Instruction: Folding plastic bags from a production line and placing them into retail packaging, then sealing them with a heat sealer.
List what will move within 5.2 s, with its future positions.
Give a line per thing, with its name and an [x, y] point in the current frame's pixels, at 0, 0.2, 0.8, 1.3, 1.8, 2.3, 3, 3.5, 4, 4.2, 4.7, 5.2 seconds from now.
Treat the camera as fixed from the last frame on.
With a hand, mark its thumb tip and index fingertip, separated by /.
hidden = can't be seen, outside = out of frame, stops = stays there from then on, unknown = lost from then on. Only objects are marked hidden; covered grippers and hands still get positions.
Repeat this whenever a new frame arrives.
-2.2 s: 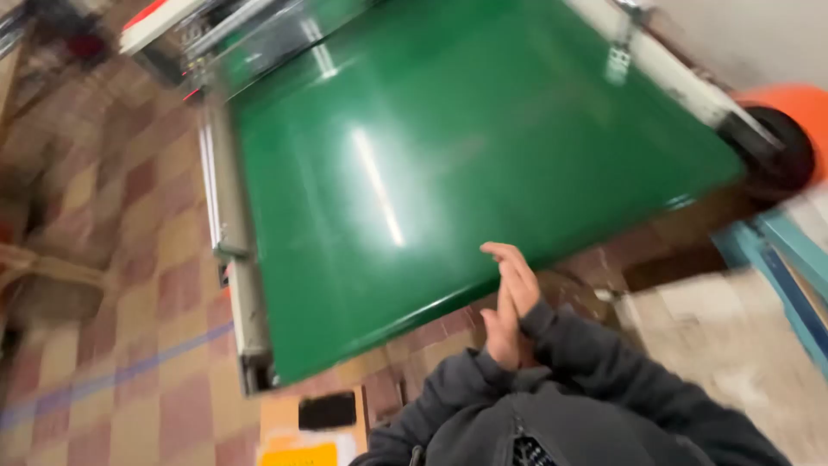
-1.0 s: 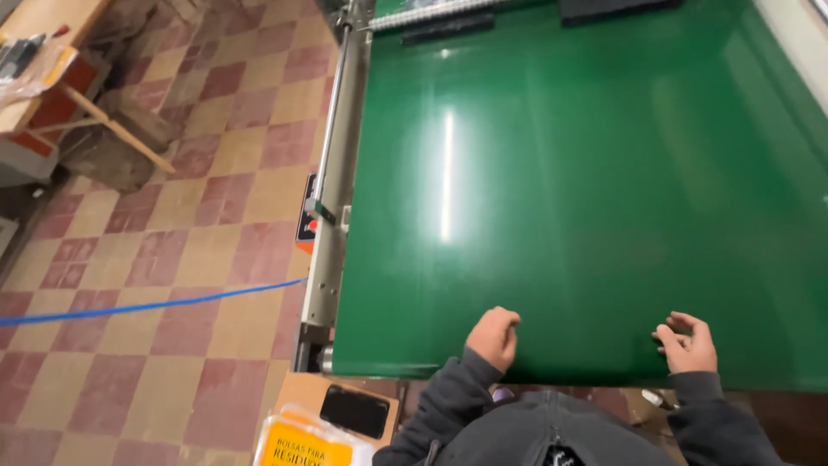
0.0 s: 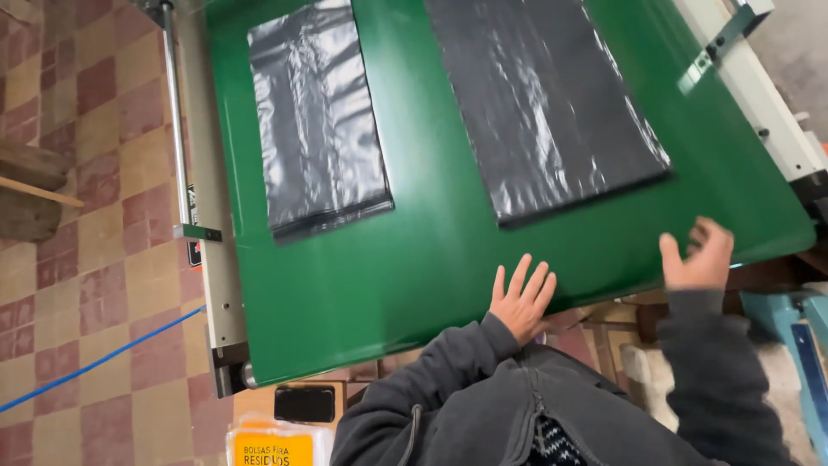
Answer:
wide stack of black plastic bags: [543, 93] [568, 148] [567, 189] [537, 153] [533, 140] [556, 172] [548, 185] [538, 207] [534, 224] [506, 216] [471, 225] [471, 225]
narrow stack of black plastic bags: [318, 119] [318, 119] [318, 119] [318, 119] [318, 119] [318, 119] [318, 119] [318, 119] [318, 119] [127, 235] [150, 273] [149, 272]
left hand: [547, 323]/[552, 275] [558, 313]/[564, 262] [543, 311]/[546, 301] [480, 178]/[477, 166] [470, 158]/[466, 148] [467, 176]/[463, 173] [516, 205]/[489, 165] [537, 275]/[532, 269] [494, 239]/[479, 241] [408, 255]/[379, 238] [382, 310]/[336, 275] [308, 308]/[306, 302]
right hand: [666, 239]/[701, 226] [660, 225]/[717, 212] [684, 283]/[688, 261] [583, 113]/[627, 90] [566, 84]/[581, 74] [646, 187]/[631, 184] [568, 173]/[586, 146] [543, 289]/[536, 262] [582, 228]/[610, 238] [511, 228]/[526, 225] [395, 239]/[407, 262] [467, 247]/[496, 264]

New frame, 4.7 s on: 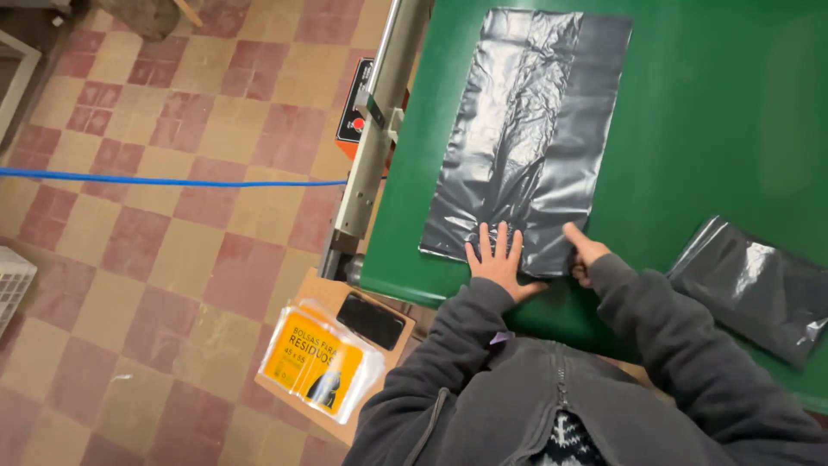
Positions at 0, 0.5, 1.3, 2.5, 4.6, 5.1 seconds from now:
narrow stack of black plastic bags: [533, 145] [564, 190] [552, 169] [559, 198] [584, 253] [648, 305]
yellow printed retail pouch: hidden hidden hidden hidden [294, 364] [555, 193]
left hand: [545, 289]/[516, 230] [500, 252]/[498, 244] [490, 146]/[480, 150] [494, 237]/[498, 209] [335, 349]/[337, 347] [565, 239]/[560, 227]
right hand: [575, 224]/[561, 251] [658, 273]/[687, 308] [612, 73]/[621, 59] [543, 224]/[556, 179] [588, 244]/[590, 238] [686, 292]/[676, 276]

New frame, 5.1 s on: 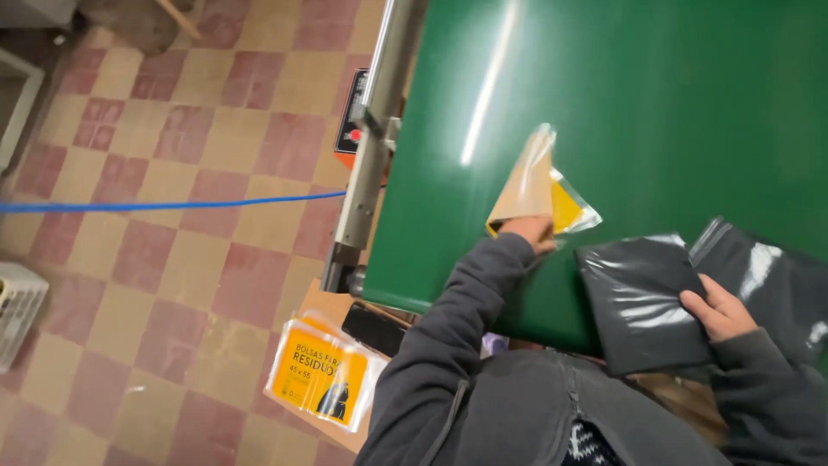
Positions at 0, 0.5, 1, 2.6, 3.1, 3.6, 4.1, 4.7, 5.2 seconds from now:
wide stack of black plastic bags: [770, 282] [770, 282] [770, 282] hidden [737, 291] [808, 348] [744, 314] [725, 307] [729, 251]
narrow stack of black plastic bags: [643, 304] [589, 282] [549, 280] hidden hidden hidden hidden hidden hidden
yellow printed retail pouch: [543, 194] [524, 176] [522, 186] [524, 237] stops
yellow printed retail pouch: hidden hidden hidden [309, 371] [465, 242] [667, 193] [674, 189] [677, 205] [702, 233]
left hand: [555, 241]/[550, 228] [567, 225]/[561, 210] [506, 238]/[495, 233] [358, 376]/[354, 378] [510, 275]/[510, 271] [683, 253]/[675, 245] [710, 257]/[708, 243] [620, 256]/[619, 246] [615, 252]/[610, 244]
right hand: [679, 291]/[668, 275] [621, 271]/[620, 262] [583, 226]/[585, 225] unknown

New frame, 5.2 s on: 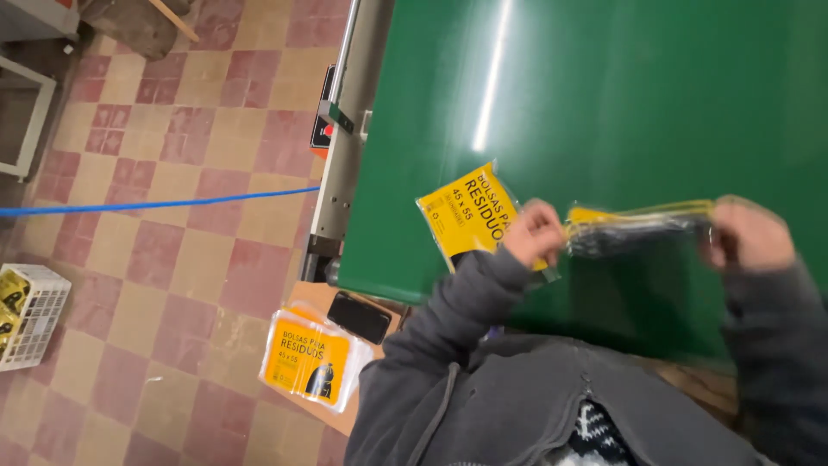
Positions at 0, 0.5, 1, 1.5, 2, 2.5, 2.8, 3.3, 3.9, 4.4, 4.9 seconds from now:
yellow printed retail pouch: [475, 217] [475, 217] [486, 249] [565, 258] outside outside outside outside outside outside outside
yellow printed retail pouch: [639, 220] [468, 229] [478, 227] [552, 251] outside outside outside outside outside outside outside
left hand: [557, 241]/[552, 233] [448, 264]/[446, 252] [517, 253]/[485, 198] [557, 279]/[564, 215] outside outside outside outside outside outside outside
right hand: [723, 219]/[715, 239] [546, 252]/[549, 250] [551, 257]/[554, 258] [593, 269]/[599, 237] outside outside outside outside outside outside outside

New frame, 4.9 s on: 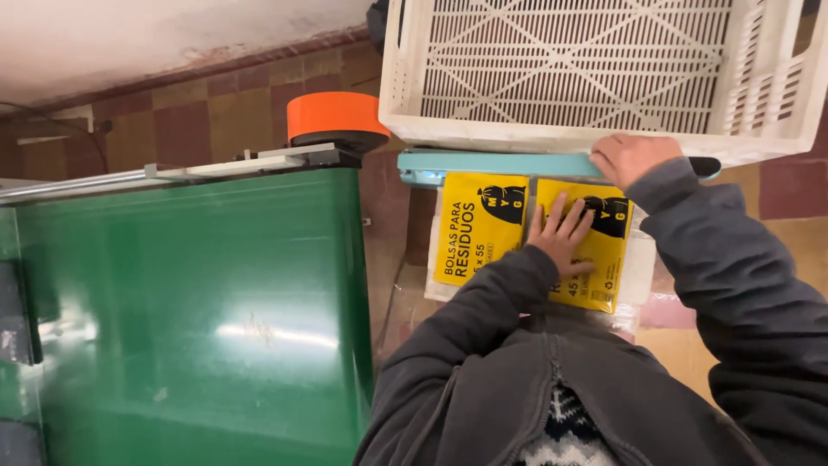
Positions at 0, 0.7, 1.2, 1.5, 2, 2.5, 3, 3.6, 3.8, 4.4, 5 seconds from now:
yellow printed retail pouch: [582, 243] [580, 241] [580, 241] [580, 241] [580, 241] [580, 241] [580, 241] [583, 252] [613, 263] [501, 272] outside
yellow printed retail pouch: [480, 229] [482, 225] [483, 226] [484, 225] [483, 227] [484, 228] [485, 236] [491, 244] [484, 248] [490, 290] [568, 50]
teal heat sealer: [556, 166] [545, 166] [542, 165] [542, 165] [544, 163] [545, 165] [540, 182] [524, 192] stops
left hand: [593, 270]/[589, 213] [532, 215]/[526, 195] [522, 228]/[485, 190] [522, 233]/[481, 193] [518, 238]/[478, 197] [514, 246]/[473, 206] [496, 246]/[452, 209] [476, 214]/[461, 202] [469, 222]/[461, 211] [479, 266]/[465, 241] [443, 283]/[420, 268]
right hand: [594, 156]/[602, 150] [589, 168]/[597, 153] [585, 166]/[595, 150] [585, 164]/[596, 150] [584, 163]/[594, 153] [586, 162]/[599, 154] [589, 181]/[605, 168] [610, 236]/[620, 230] [640, 256]/[640, 241] [512, 261]/[535, 195] [605, 62]/[618, 26]

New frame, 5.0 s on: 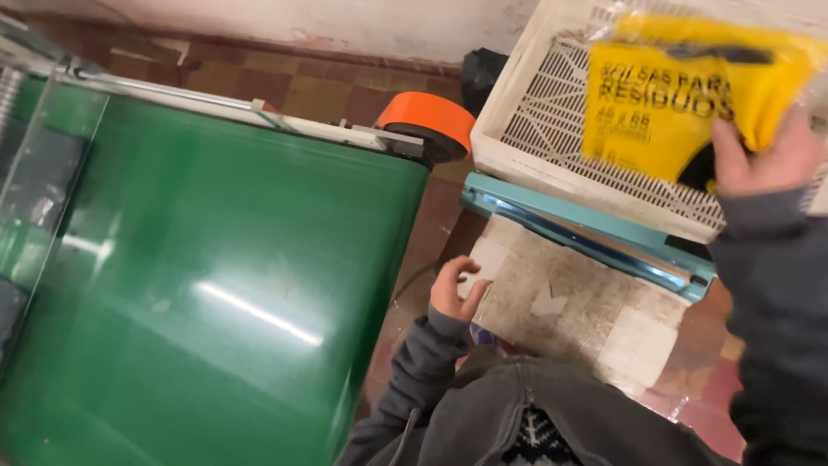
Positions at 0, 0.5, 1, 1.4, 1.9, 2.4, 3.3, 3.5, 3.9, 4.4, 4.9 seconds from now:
yellow printed retail pouch: [712, 36] [556, 106] [572, 116] [572, 116] [572, 116] hidden hidden hidden hidden hidden hidden
yellow printed retail pouch: [686, 110] [554, 134] [558, 140] [558, 140] [558, 140] hidden hidden hidden hidden hidden hidden
wide stack of black plastic bags: [41, 175] [41, 175] [41, 175] [41, 175] [41, 175] [41, 175] [41, 175] [41, 175] [41, 175] [247, 278] [245, 296]
left hand: [485, 283]/[470, 262] [474, 310]/[463, 297] [492, 324]/[469, 286] [492, 322]/[469, 286] [470, 318]/[452, 296] [343, 429]/[298, 404] outside [266, 457]/[253, 462] [318, 407]/[283, 384] [325, 356]/[312, 349] [234, 365]/[241, 359]
right hand: [705, 135]/[726, 110] [589, 134]/[605, 129] [603, 186]/[598, 184] [603, 186]/[596, 182] [597, 185]/[609, 173] [339, 384]/[325, 378] [292, 321]/[306, 321] [309, 305]/[313, 291] [347, 284]/[353, 266] [395, 304]/[387, 296] [340, 257]/[332, 244]

